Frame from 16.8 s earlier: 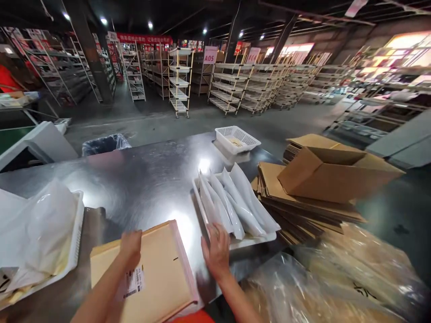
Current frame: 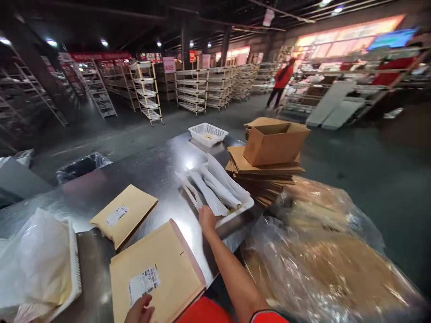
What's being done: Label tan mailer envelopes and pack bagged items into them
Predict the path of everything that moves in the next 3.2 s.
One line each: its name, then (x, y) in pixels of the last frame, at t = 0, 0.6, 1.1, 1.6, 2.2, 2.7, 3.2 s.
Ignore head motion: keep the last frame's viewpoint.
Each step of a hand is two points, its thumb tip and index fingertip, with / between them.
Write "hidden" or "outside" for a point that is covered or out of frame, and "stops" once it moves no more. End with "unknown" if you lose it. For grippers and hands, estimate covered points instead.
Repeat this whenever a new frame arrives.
white beauty bagged item: (193, 193) (218, 216) (176, 230) (158, 213) (148, 230) (165, 259) (183, 248)
left hand: (152, 304)/(153, 299) (167, 233)/(184, 228) (174, 255)/(181, 252) (107, 216)/(111, 206) unknown

